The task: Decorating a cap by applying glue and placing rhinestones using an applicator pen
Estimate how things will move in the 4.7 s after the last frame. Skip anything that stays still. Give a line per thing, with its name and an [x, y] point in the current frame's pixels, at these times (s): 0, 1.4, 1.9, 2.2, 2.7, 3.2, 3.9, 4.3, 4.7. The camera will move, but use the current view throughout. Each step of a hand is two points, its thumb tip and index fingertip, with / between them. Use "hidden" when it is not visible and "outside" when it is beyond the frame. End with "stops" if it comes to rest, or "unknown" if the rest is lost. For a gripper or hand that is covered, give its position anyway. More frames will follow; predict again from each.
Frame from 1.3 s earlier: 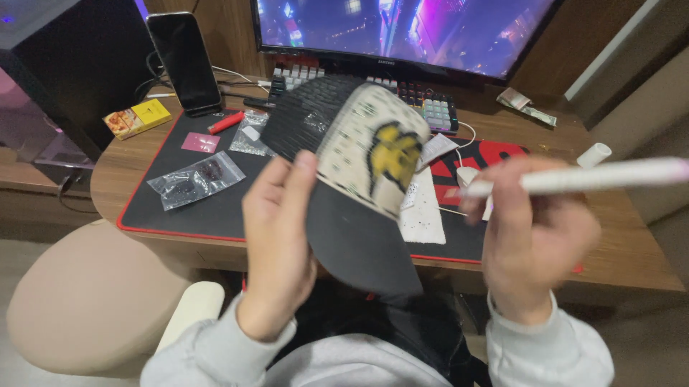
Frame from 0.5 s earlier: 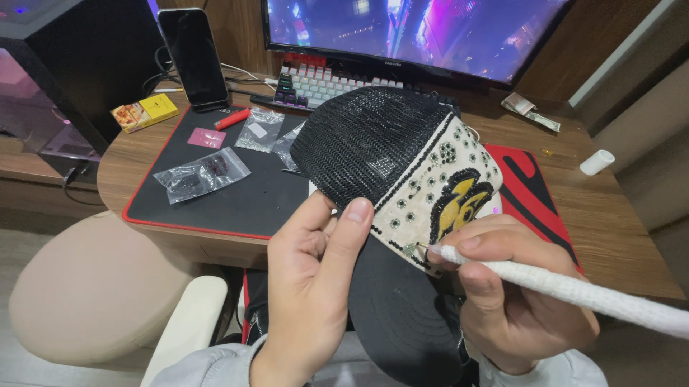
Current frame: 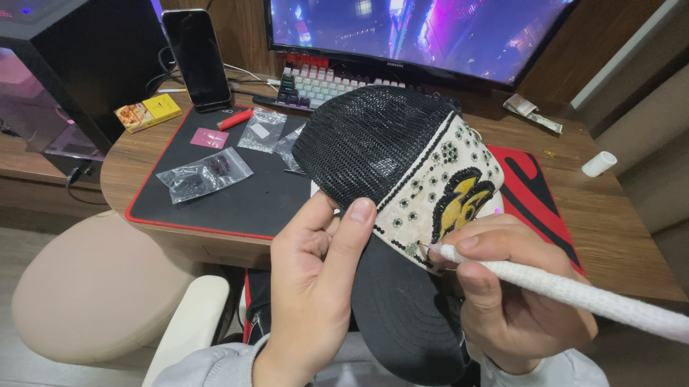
black and white trucker cap: [398, 210] [397, 207] [390, 166] [353, 132] [339, 128] stops
white and pink applicator pen: [565, 288] [561, 281] [610, 199] [553, 197] [462, 193] [445, 210] [435, 217] [439, 211] [439, 212]
left hand: [366, 210]/[334, 254] [364, 207]/[330, 253] [334, 173]/[341, 194] [299, 158]/[314, 131] [279, 147]/[300, 131] [269, 141]/[298, 127] [265, 141]/[299, 123] [267, 143]/[306, 122] [265, 141]/[307, 120]
right hand: [472, 265]/[476, 243] [472, 258]/[473, 239] [581, 187]/[566, 177] [515, 156]/[514, 145] [431, 174]/[432, 157] [398, 215]/[418, 173] [404, 203]/[404, 182] [415, 191]/[410, 179] [412, 197]/[410, 178]

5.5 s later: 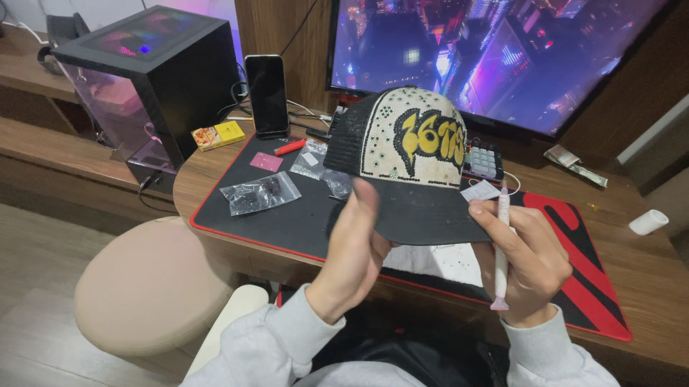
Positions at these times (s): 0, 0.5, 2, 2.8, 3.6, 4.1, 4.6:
black and white trucker cap: [407, 164] [403, 162] [405, 152] [361, 125] [364, 126] [381, 154] [376, 145]
white and pink applicator pen: [502, 247] [500, 249] [489, 256] [478, 237] [372, 255] hidden hidden
left hand: [359, 184]/[395, 160] [446, 256]/[431, 194] [417, 239]/[408, 187] [408, 234]/[394, 179] [398, 225]/[386, 178] [423, 245]/[409, 207] [415, 240]/[401, 190]
right hand: [473, 230]/[476, 210] [474, 230]/[476, 212] [470, 224]/[467, 216] [485, 235]/[470, 207] [391, 224]/[387, 214] [435, 228]/[423, 223] [496, 208]/[486, 200]

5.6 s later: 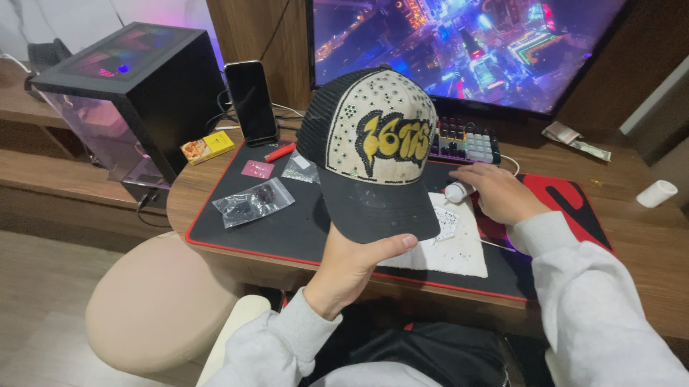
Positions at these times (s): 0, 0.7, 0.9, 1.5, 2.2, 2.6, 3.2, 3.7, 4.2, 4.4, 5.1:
black and white trucker cap: [371, 153] [374, 164] [378, 168] [398, 180] [426, 213] [403, 189] [307, 155] [310, 171] [316, 171] [314, 171] [265, 170]
B-7000 glue tube: [462, 189] [522, 138] [536, 150] [652, 244] [644, 258] [644, 266] [438, 241] [447, 236] [468, 239] [485, 241] [447, 260]
left hand: [415, 241]/[391, 184] [420, 246]/[400, 187] [425, 250]/[404, 188] [445, 277]/[420, 201] [495, 353]/[486, 248] [464, 320]/[436, 237] [378, 224]/[348, 191] [380, 229]/[356, 211] [381, 233]/[357, 213] [384, 232]/[356, 209] [260, 215]/[256, 215]
right hand: [485, 195]/[453, 174] [506, 148]/[528, 111] [539, 139]/[573, 101] [587, 242]/[632, 137] [573, 256]/[559, 207] [586, 262]/[572, 222] [394, 243]/[407, 257] [399, 248]/[412, 265] [416, 246]/[431, 267] [429, 241]/[441, 264] [423, 262]/[444, 215]

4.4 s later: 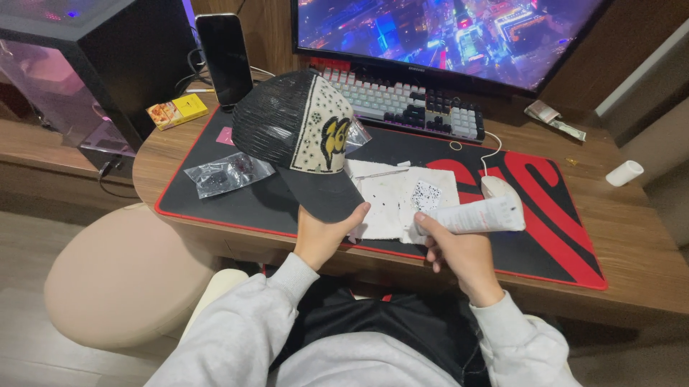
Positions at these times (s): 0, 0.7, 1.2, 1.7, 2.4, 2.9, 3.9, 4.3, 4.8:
black and white trucker cap: [299, 142] [247, 138] [240, 150] stops
white and pink applicator pen: [355, 233] [355, 233] [355, 233] [377, 197] [353, 192] stops
B-7000 glue tube: [472, 217] [435, 235] [432, 234] [437, 239] [391, 246] [384, 237] [395, 234] [414, 228] [438, 218]
left hand: [370, 207]/[342, 184] [240, 188]/[235, 188] [285, 218]/[279, 233] [353, 209]/[341, 201] [346, 242]/[333, 222] [343, 240]/[339, 227] [342, 230]/[342, 232] [341, 235]/[339, 229] [334, 240]/[337, 227]
right hand: [416, 218]/[426, 240] [410, 238]/[432, 190] [427, 224]/[449, 175] [430, 229]/[448, 184] [384, 260]/[370, 218] [385, 255]/[371, 220] [396, 255]/[370, 216] [400, 244]/[390, 191] [423, 222]/[423, 168]

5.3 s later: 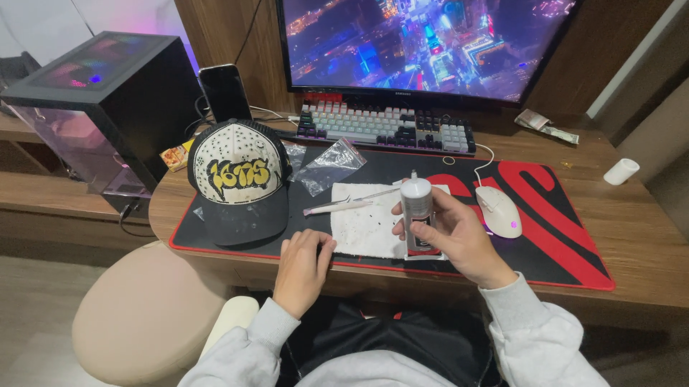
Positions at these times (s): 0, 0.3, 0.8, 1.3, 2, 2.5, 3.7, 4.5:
black and white trucker cap: [239, 181] [239, 181] [239, 181] [241, 181] [355, 115] [414, 172] [440, 205] [446, 208]
B-7000 glue tube: [420, 218] [411, 221] [406, 225] [408, 232] [522, 188] [682, 224] [647, 332] [642, 330]
left hand: [333, 242]/[332, 248] [334, 244]/[331, 249] [268, 263]/[261, 245] [240, 227]/[241, 208] [410, 208]/[383, 153] [477, 294]/[460, 231] [542, 362]/[517, 243] [548, 369]/[527, 240]
right hand: [410, 226]/[405, 189] [396, 242]/[392, 196] [396, 248]/[391, 205] [394, 258]/[389, 222] [533, 232]/[532, 137] [680, 241]/[648, 131] [525, 295]/[532, 255] [527, 297]/[527, 257]

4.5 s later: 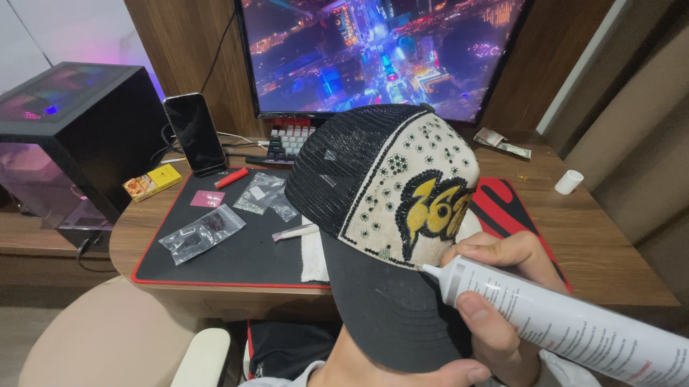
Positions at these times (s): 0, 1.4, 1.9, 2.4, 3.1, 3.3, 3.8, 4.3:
left hand: [486, 365]/[465, 248] [449, 281]/[449, 257] [486, 365]/[467, 249] [487, 367]/[469, 258] [490, 370]/[461, 245] stops
right hand: [470, 301]/[470, 263] [466, 304]/[472, 268] [467, 301]/[472, 267] [476, 298]/[477, 263] [482, 289]/[485, 259] [482, 287]/[486, 259] [479, 293]/[485, 262] [477, 298]/[482, 267]

